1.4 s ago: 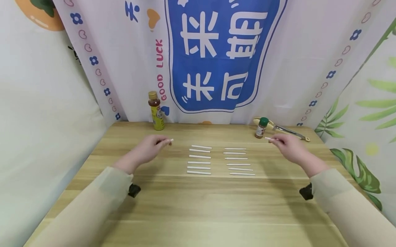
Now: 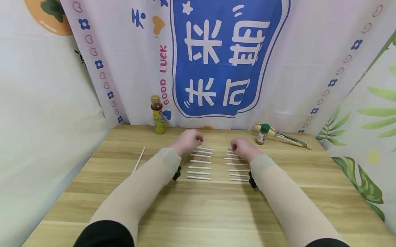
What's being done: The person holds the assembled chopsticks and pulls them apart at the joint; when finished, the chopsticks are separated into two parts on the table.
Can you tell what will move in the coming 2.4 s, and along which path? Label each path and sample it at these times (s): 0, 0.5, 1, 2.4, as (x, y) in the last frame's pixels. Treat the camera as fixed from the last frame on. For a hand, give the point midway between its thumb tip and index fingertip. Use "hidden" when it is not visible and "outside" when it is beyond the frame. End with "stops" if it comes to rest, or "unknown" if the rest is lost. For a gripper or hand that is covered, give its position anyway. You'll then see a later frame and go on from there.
white chopstick handle half: (134, 171) (135, 170) (136, 169) (172, 156)
white chopstick tip half: (141, 155) (141, 155) (145, 151) (268, 157)
left hand: (196, 142) (141, 150) (138, 159) (175, 159)
right hand: (230, 151) (230, 150) (229, 151) (260, 162)

